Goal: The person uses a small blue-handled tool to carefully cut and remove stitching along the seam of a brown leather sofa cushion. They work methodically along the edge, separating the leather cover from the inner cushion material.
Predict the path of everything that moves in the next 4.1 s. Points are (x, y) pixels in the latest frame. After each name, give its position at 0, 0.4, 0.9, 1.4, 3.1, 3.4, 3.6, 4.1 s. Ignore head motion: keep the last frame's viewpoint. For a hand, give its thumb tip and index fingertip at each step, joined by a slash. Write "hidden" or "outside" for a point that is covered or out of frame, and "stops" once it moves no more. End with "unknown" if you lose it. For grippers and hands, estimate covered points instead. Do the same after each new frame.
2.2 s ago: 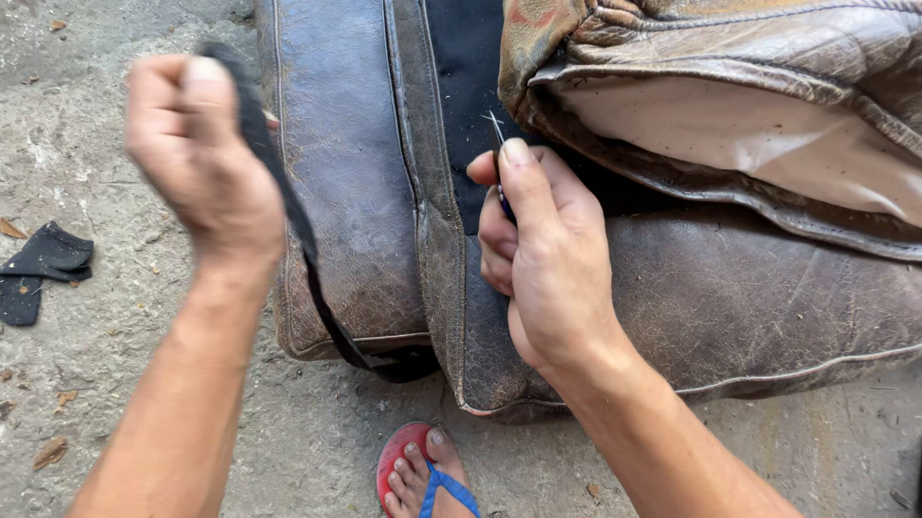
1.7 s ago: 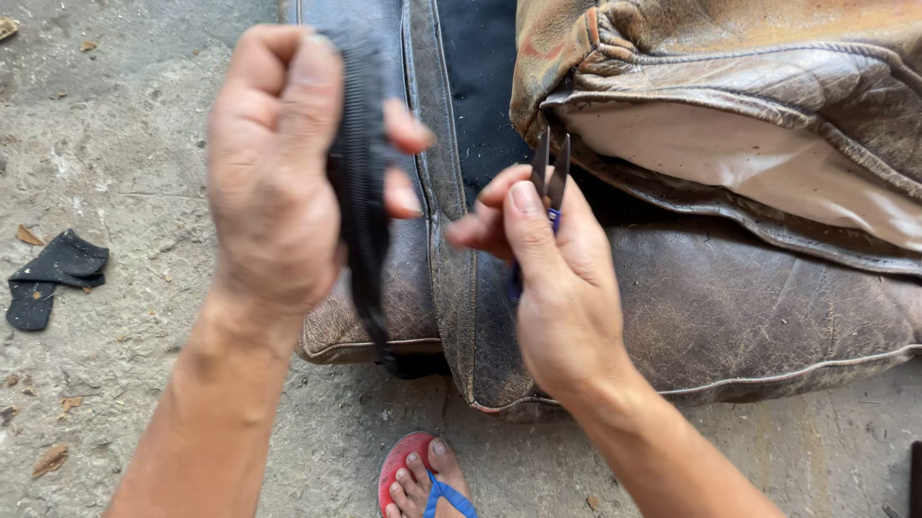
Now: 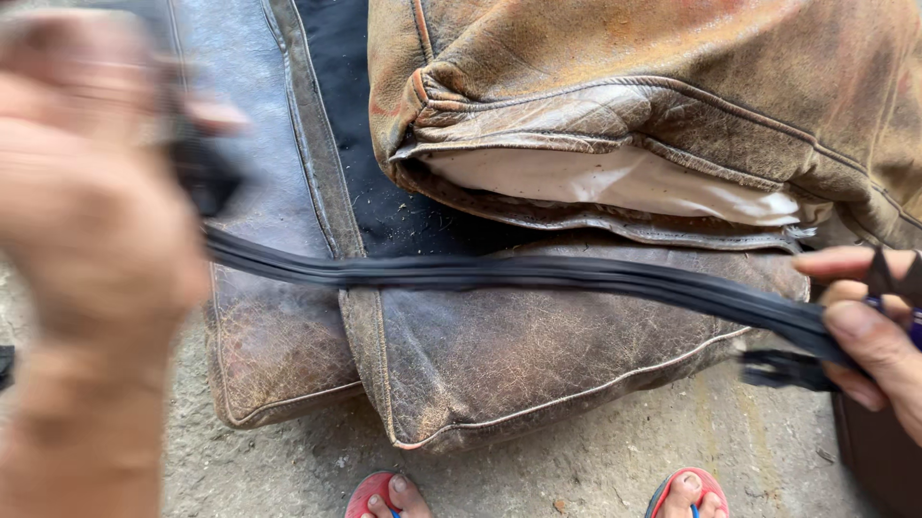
blue-handled thread snips: (893, 299) (666, 298) hidden hidden hidden outside (585, 57) (756, 236)
black zipper strip: (490, 272) (650, 377) hidden hidden hidden hidden hidden hidden
tan leather cushion: (648, 94) (648, 94) hidden hidden (729, 31) outside outside (695, 22)
brown leather cushion with black fabric panel: (533, 259) (533, 259) (533, 259) (533, 259) (533, 259) (533, 259) (463, 137) (467, 164)
left hand: (165, 49)/(149, 30) (635, 209)/(707, 148) unknown
right hand: (841, 304)/(813, 273) (668, 332)/(682, 365) (813, 353)/(821, 346) (661, 439)/(680, 443) (661, 136)/(685, 84) outside (560, 52)/(550, 7) (730, 227)/(712, 213)

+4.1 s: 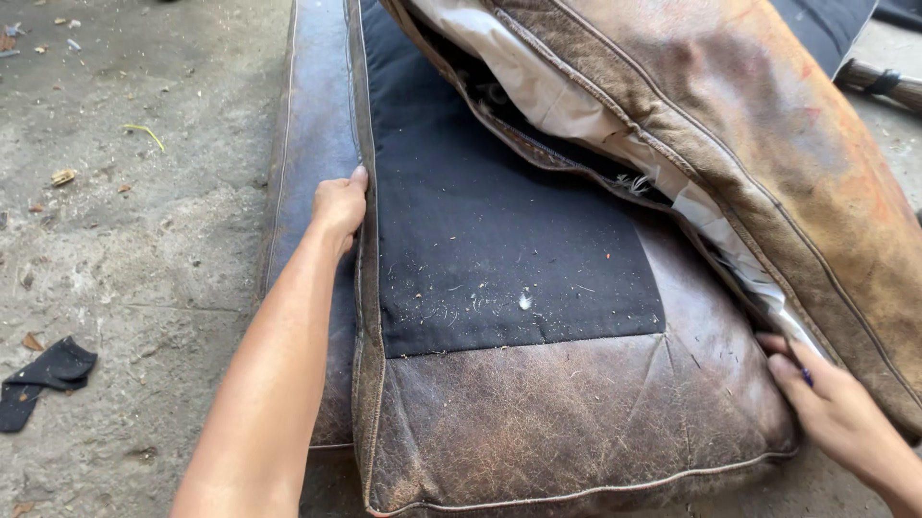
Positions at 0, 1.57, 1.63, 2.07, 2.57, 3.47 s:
blue-handled thread snips: (804, 373) (702, 354) (687, 353) (767, 248) (732, 306) (663, 422)
brown leather cushion with black fabric panel: (519, 245) (425, 331) (392, 330) (394, 329) (519, 272) (683, 281)
left hand: (366, 164)/(369, 191) (226, 347)/(232, 380) (197, 358)/(204, 394) (427, 377)/(421, 384) (567, 472)/(537, 472) (491, 312)/(542, 266)
right hand: (774, 357)/(759, 340) (683, 344)/(663, 352) (665, 349)/(644, 359) (733, 236)/(720, 258) unknown

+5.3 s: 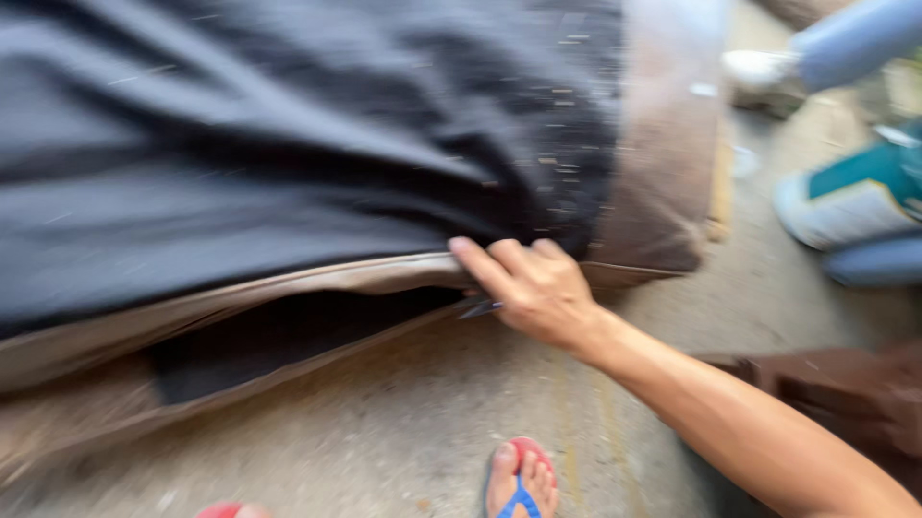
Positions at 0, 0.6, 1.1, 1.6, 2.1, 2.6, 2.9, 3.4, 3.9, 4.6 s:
blue-handled thread snips: (486, 307) (485, 200) (567, 157) (700, 237) (720, 297) (598, 327) (667, 279) (711, 286) (696, 291) (667, 269)
brown leather cushion with black fabric panel: (346, 144) (384, 105) (378, 110) (382, 110) (424, 122) (424, 122) (419, 133) (442, 110) (438, 112) (455, 143)
left hand: (450, 392)/(471, 370) (219, 221)/(153, 176) (152, 205)/(115, 137) (437, 290)/(458, 207) (715, 277)/(696, 253) (593, 330)/(590, 309) (607, 343)/(598, 329) (690, 283)/(662, 234) (669, 195)/(625, 203) (643, 220)/(607, 239)
right hand: (509, 281)/(469, 239) (503, 150)/(501, 149) (532, 169)/(526, 175) (674, 208)/(669, 197) (739, 277)/(696, 291) (596, 300)/(566, 312) (648, 264)/(629, 264) (676, 264)/(657, 264) (668, 262)/(654, 269) (651, 274)/(657, 250)

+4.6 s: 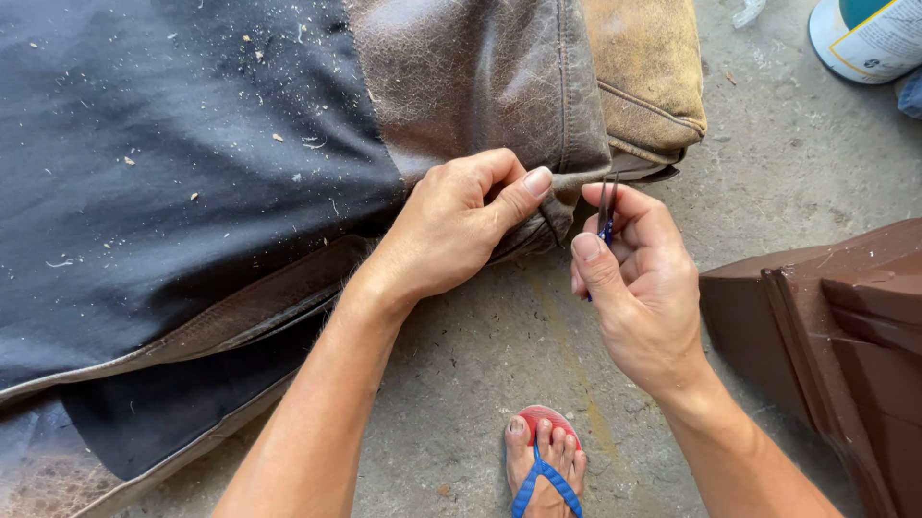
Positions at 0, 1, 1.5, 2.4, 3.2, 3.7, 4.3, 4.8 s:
blue-handled thread snips: (605, 227) (567, 266) (567, 258) (560, 287) (561, 288) (559, 296) hidden hidden
brown leather cushion with black fabric panel: (274, 151) (275, 164) (266, 171) (268, 173) (267, 170) (264, 170) (259, 178) (235, 197)
left hand: (547, 177)/(519, 207) (523, 140)/(505, 192) (525, 141)/(501, 192) (530, 142)/(501, 194) (528, 144)/(500, 191) (528, 148)/(496, 194) (532, 156)/(501, 198) (520, 165)/(491, 205)
right hand: (581, 241)/(591, 203) (535, 265)/(553, 248) (544, 257)/(550, 244) (563, 272)/(530, 276) (551, 241)/(531, 262) (554, 264)/(535, 283) (510, 418)/(553, 414) (501, 438)/(536, 432)

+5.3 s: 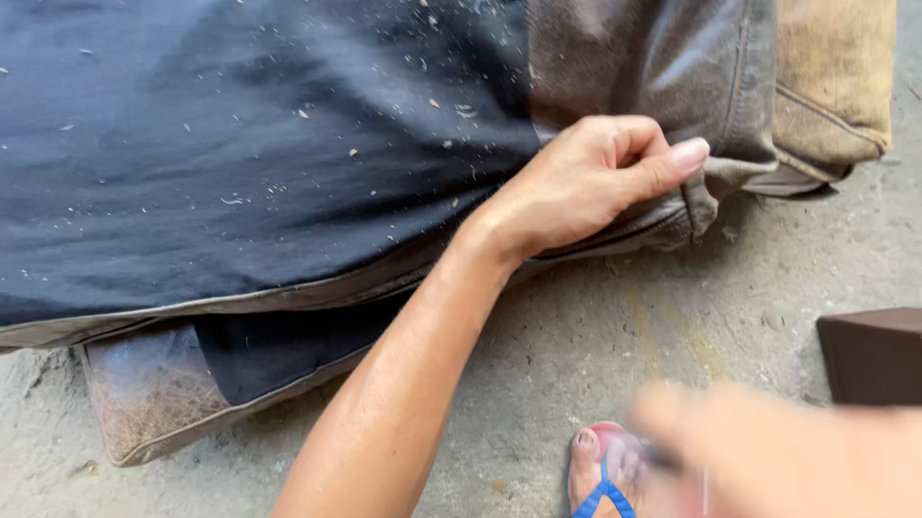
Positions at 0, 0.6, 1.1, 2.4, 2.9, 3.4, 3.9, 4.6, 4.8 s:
blue-handled thread snips: (660, 455) (711, 305) (723, 288) (711, 273) (714, 283) (708, 262) (688, 267) (690, 248) (696, 250)
brown leather cushion with black fabric panel: (375, 144) (441, 91) (451, 88) (437, 99) (438, 99) (436, 98) (430, 97) (428, 98) (426, 103)
left hand: (710, 145)/(657, 192) (692, 63)/(678, 122) (690, 72)/(686, 124) (699, 85)/(661, 144) (698, 92)/(652, 148) (699, 91)/(655, 148) (696, 97)/(641, 148) stops
right hand: (588, 381)/(602, 335) (717, 260)/(667, 275) (736, 250)/(675, 266) (715, 222)/(677, 255) (734, 237)/(669, 257) (711, 210)/(666, 237) (700, 221)/(665, 253) (702, 239)/(665, 255) (712, 218)/(675, 236)

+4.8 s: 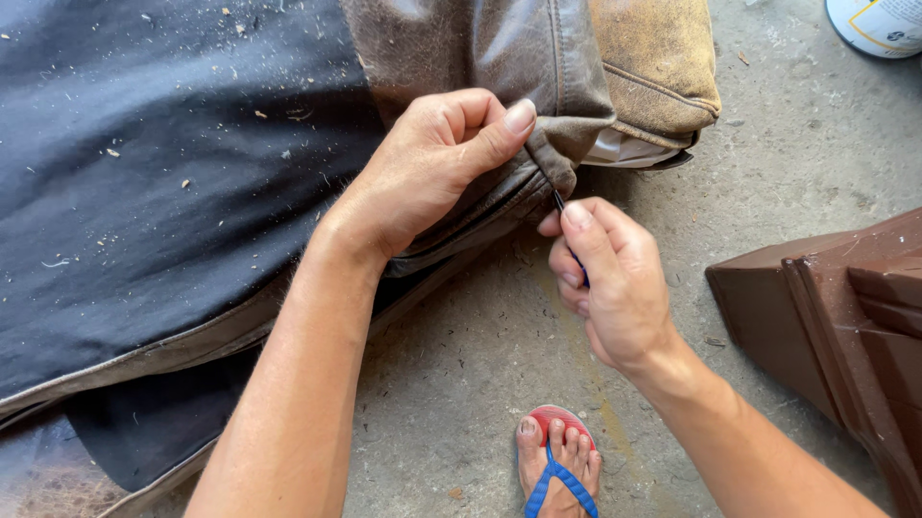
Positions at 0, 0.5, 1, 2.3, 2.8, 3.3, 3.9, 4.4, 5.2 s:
blue-handled thread snips: (572, 245) (590, 241) (576, 241) (574, 228) (579, 254) (571, 225) (565, 217) (563, 220) (563, 210)
brown leather cushion with black fabric panel: (267, 151) (268, 155) (261, 155) (252, 154) (267, 158) (272, 160) (279, 156) (282, 154) (286, 151)
left hand: (528, 112)/(499, 163) (532, 108)/(510, 149) (543, 125)/(536, 106) (519, 248)/(584, 174) (553, 241)/(536, 197) (556, 233)/(539, 192) (557, 232)/(541, 191) (553, 231)/(542, 193) (543, 232)/(552, 190)
right hand: (578, 214)/(554, 234) (564, 228)/(572, 217) (584, 218)/(557, 236) (582, 222)/(562, 247) (586, 227)/(561, 256) (584, 222)/(567, 253) (574, 215)/(563, 245) (573, 218)/(566, 247) (567, 211)/(565, 242)

